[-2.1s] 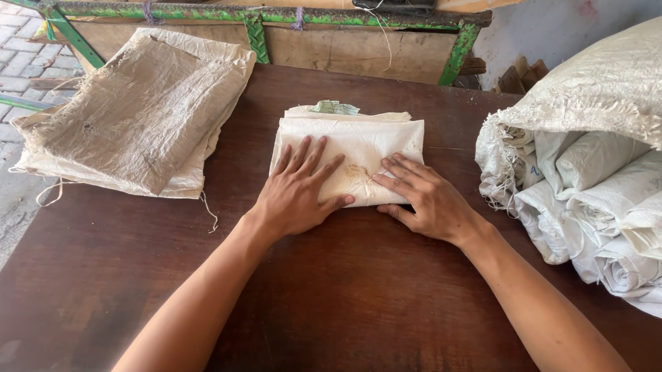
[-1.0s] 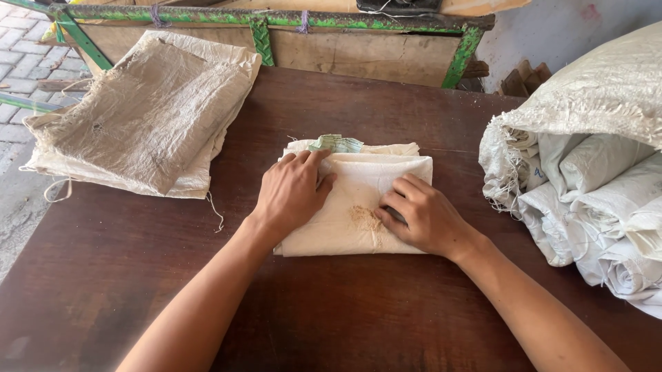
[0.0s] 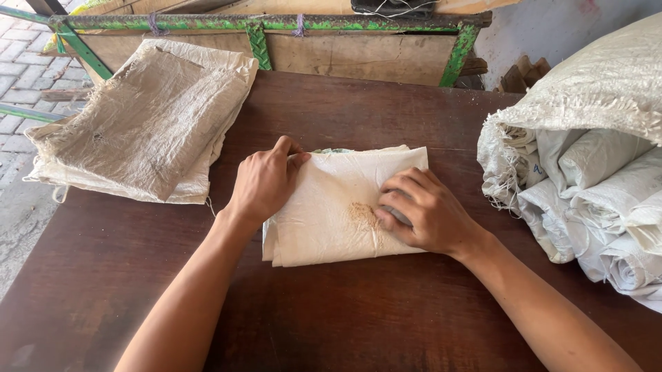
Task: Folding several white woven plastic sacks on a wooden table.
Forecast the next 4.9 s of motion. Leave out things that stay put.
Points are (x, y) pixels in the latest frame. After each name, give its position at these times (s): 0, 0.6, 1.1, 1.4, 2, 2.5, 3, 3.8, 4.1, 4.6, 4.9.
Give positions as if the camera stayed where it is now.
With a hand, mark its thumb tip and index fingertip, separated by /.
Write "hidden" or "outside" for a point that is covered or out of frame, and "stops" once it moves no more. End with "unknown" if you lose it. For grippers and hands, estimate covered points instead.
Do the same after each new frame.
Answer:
folded white woven sack with a brown stain: (346, 207) (345, 208) (346, 207) (346, 206) (345, 210) (345, 211) (345, 209) (345, 210) (346, 206) (345, 197) (344, 176)
left hand: (305, 154)/(296, 155) (304, 157)/(296, 155) (367, 213)/(355, 172) (374, 226)/(356, 167) (364, 222)/(353, 173) (364, 218)/(353, 189) (351, 256)/(356, 196) (349, 269)/(356, 196) (353, 271)/(358, 196) (362, 260)/(358, 204) (352, 241)/(355, 190)
right hand: (377, 215)/(383, 206) (362, 255)/(372, 221) (363, 255)/(372, 217) (363, 255)/(372, 216) (362, 253)/(362, 208) (360, 253)/(359, 207) (361, 253)/(360, 206) (360, 252)/(359, 203) (362, 250)/(362, 208) (377, 220)/(375, 207) (368, 231)/(371, 201)

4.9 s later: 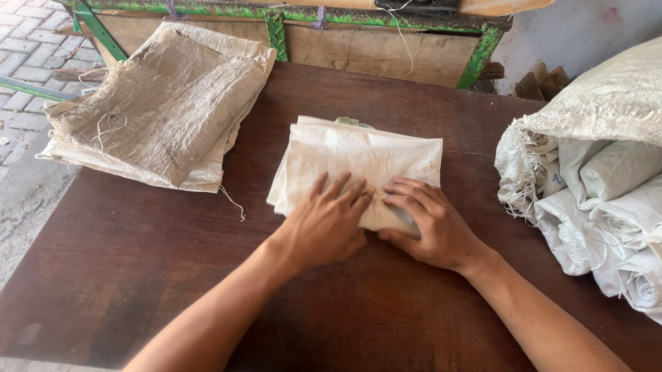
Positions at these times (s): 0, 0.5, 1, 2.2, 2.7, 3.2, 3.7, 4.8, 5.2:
folded white woven sack with a brown stain: (358, 176) (354, 168) (354, 168) (349, 152) (336, 182) (309, 115) (145, 86) (136, 96) (147, 96)
left hand: (362, 241)/(368, 190) (348, 221)/(362, 180) (345, 208)/(363, 177) (267, 125)/(315, 132) (287, 145)/(291, 157) (247, 117)/(241, 102) (98, 98)/(76, 86) (79, 107)/outside (181, 121)/(128, 94)
right hand: (381, 232)/(385, 202) (381, 226)/(378, 199) (396, 223)/(383, 191) (404, 204)/(399, 185) (389, 227)/(373, 215) (384, 216)/(393, 182) (382, 218)/(384, 181) (382, 219)/(383, 177) (384, 216)/(385, 176)

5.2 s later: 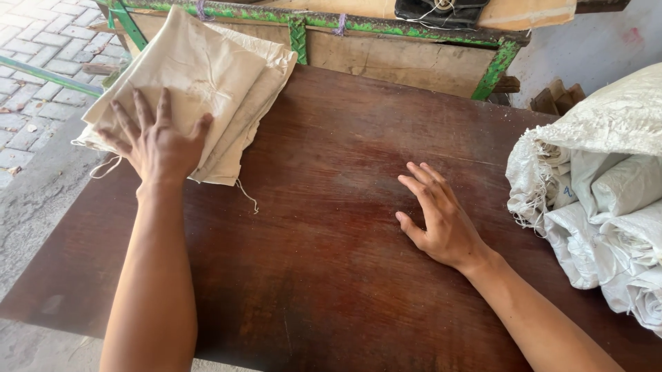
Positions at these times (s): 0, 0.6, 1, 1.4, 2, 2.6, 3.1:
left hand: (208, 115)/(160, 88) (216, 123)/(169, 98) (215, 122)/(169, 98) (206, 116)/(167, 100) (253, 121)/(255, 131) (304, 141)/(298, 164) (307, 149)/(300, 171)
right hand: (397, 217)/(400, 178) (398, 217)/(401, 178) (399, 216)/(402, 178) (398, 215)/(402, 178) (397, 215)/(402, 178) (398, 215)/(401, 182) (483, 168)/(492, 149)

